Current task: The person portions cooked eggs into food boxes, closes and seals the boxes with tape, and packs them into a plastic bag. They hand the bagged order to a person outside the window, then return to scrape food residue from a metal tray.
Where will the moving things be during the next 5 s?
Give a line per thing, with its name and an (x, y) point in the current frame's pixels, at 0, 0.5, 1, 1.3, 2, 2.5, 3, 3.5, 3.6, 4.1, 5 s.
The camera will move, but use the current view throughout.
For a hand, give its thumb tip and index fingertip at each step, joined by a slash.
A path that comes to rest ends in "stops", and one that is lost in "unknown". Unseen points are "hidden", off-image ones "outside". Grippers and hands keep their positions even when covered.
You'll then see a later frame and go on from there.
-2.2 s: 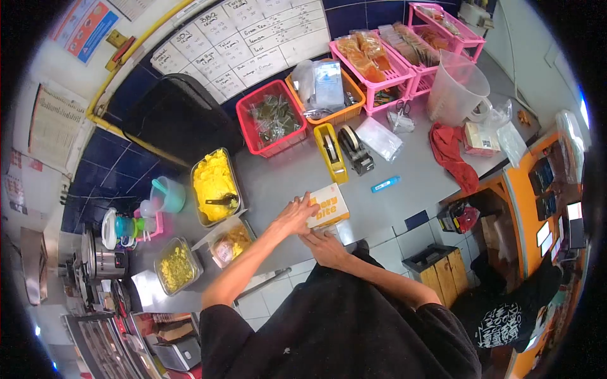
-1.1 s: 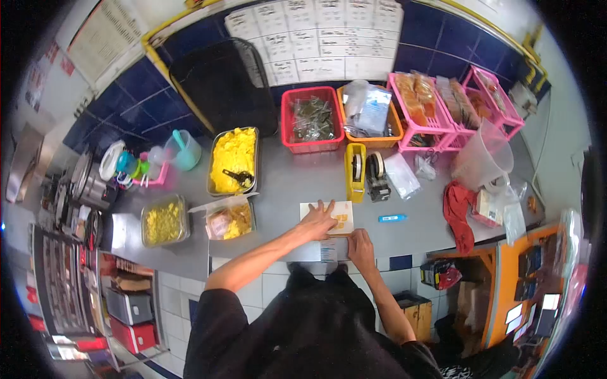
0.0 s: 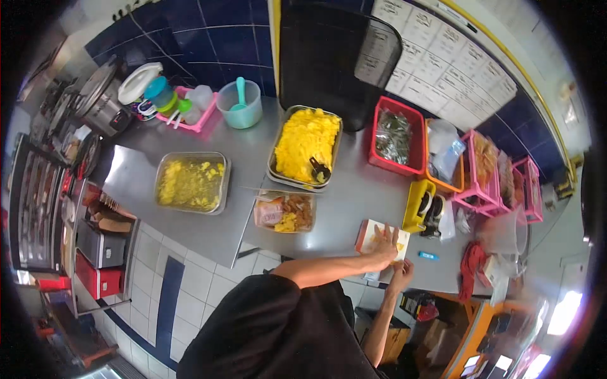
white takeaway box with green side: (285, 212) (289, 212) (300, 212) (300, 215) (295, 213) stops
left hand: (387, 254)/(391, 240) (269, 175)/(264, 171) (288, 205)/(267, 190) (290, 202)/(276, 196) (278, 228)/(295, 201) (279, 225)/(293, 205) (280, 228)/(286, 215) stops
right hand: (400, 259)/(402, 257) (301, 190)/(302, 191) (313, 208)/(334, 203) (314, 209)/(328, 212) (306, 235)/(306, 210) (313, 234)/(309, 219) (299, 250)/(301, 239) (298, 241)/(297, 232) (298, 241)/(297, 232) (296, 240)/(295, 233) (298, 232)/(302, 223)

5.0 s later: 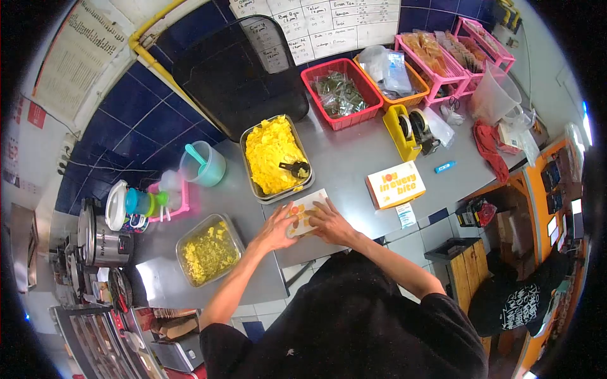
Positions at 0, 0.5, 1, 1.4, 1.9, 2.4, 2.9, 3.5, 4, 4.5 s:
white takeaway box with green side: (306, 214) (306, 215) (306, 214) (310, 214) (309, 214) (307, 213) (307, 214) (322, 220) (322, 219) (327, 219)
left hand: (296, 236)/(293, 223) (302, 237)/(295, 227) (301, 236)/(294, 229) (301, 234)/(292, 229) (300, 234)/(293, 228) (301, 235)/(294, 227) (303, 235)/(294, 226) (325, 221)/(322, 214) (411, 138)/(411, 144) (414, 154)/(414, 160)
right hand: (315, 230)/(312, 221) (317, 232)/(314, 223) (321, 231)/(318, 226) (326, 227)/(332, 215) (330, 222)/(337, 211) (319, 232)/(316, 228) (319, 229)/(316, 225) (332, 235)/(328, 224) stops

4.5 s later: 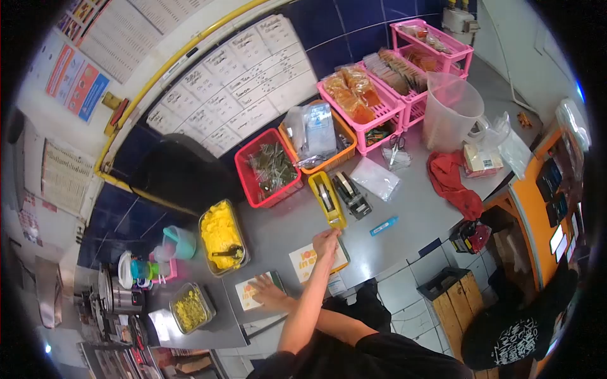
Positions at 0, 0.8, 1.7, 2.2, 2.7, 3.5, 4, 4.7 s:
left hand: (337, 225)/(339, 230) (254, 302)/(252, 299) (265, 306)/(261, 301) (319, 279)/(312, 270) (321, 273)/(314, 266) (333, 216)/(333, 221) (327, 230)/(326, 230) (318, 272)/(315, 273)
right hand: (258, 304)/(259, 297) (260, 305)/(257, 297) (263, 304)/(258, 292) (335, 267)/(331, 263) (327, 270)/(319, 262) (321, 259)/(310, 249) (319, 266)/(310, 255) (327, 272)/(327, 265)

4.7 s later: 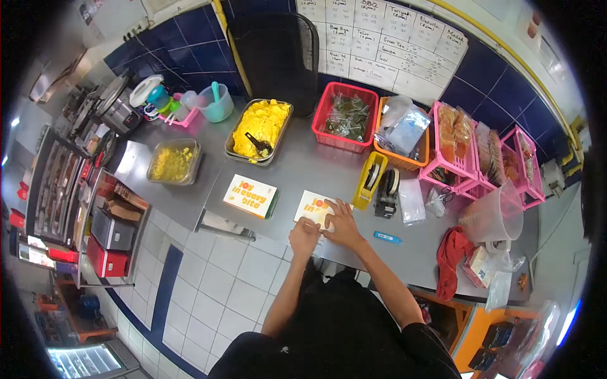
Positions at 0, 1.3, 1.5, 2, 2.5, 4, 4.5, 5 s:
white takeaway box with red-orange sides: (321, 212) (322, 214) (323, 215) (350, 235) (339, 233) stops
white paper order receipt: hidden (313, 247) (311, 247) (345, 264) (338, 233) (347, 234) (347, 232) (339, 229)
left hand: (317, 224)/(313, 222) (310, 250)/(296, 248) (311, 249)/(294, 249) (344, 255)/(341, 246) (333, 223)/(329, 220) (351, 203)/(348, 205) (338, 216)/(330, 217) (329, 228)/(319, 232)
right hand: (324, 230)/(330, 225) (329, 236)/(331, 219) (331, 235)/(332, 206) (363, 236)/(352, 220) (359, 235)/(362, 229) (339, 251)/(342, 234) stops

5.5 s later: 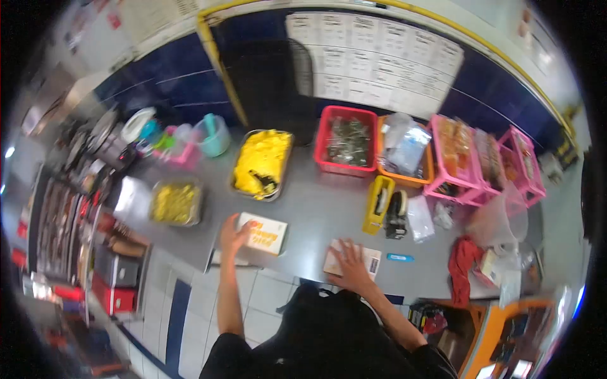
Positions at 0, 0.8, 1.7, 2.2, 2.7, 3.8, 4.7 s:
white takeaway box with red-orange sides: (353, 261) (444, 279) stops
white takeaway box with green side: (262, 233) (353, 255) (359, 255) (361, 256) (352, 257) (346, 256) hidden
white paper order receipt: (355, 260) (446, 278) stops
left hand: (252, 222)/(237, 214) (342, 232)/(328, 214) (374, 226)/(371, 230) (372, 224)/(366, 229) (349, 255)/(348, 255) (356, 282)/(361, 276) (460, 312)/(459, 308)
right hand: (331, 272)/(334, 243) (393, 291)/(401, 258) (368, 273)/(375, 253) (368, 273)/(376, 252) (361, 278)/(367, 255) (359, 287)/(366, 259) (508, 277)/(509, 273)

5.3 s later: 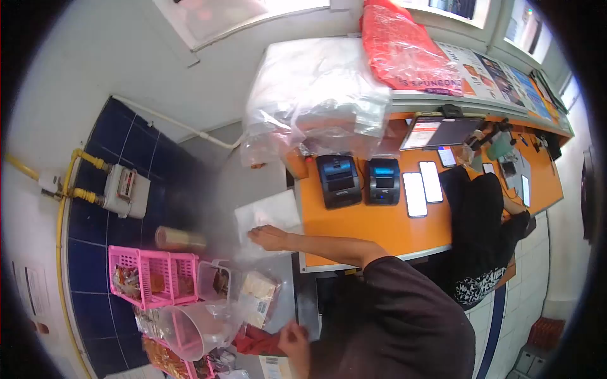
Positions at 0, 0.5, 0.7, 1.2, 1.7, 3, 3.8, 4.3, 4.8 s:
clear plastic bag: (267, 222) (323, 213) (386, 232) (372, 237) (372, 236) (331, 260) (344, 284) (343, 369) outside
left hand: (294, 323)/(294, 320) (287, 243)/(297, 255) (390, 181)/(386, 180) (415, 138)/(402, 136) (414, 144)/(404, 132) (326, 258)/(338, 256) (338, 284)/(336, 282) (329, 369)/(328, 367) outside
right hand: (260, 237)/(253, 234) (369, 217)/(366, 219) (405, 246)/(404, 246) (386, 248)/(391, 246) (386, 247)/(390, 246) (365, 258)/(356, 248) (370, 281)/(380, 263) (342, 366)/(330, 357) outside

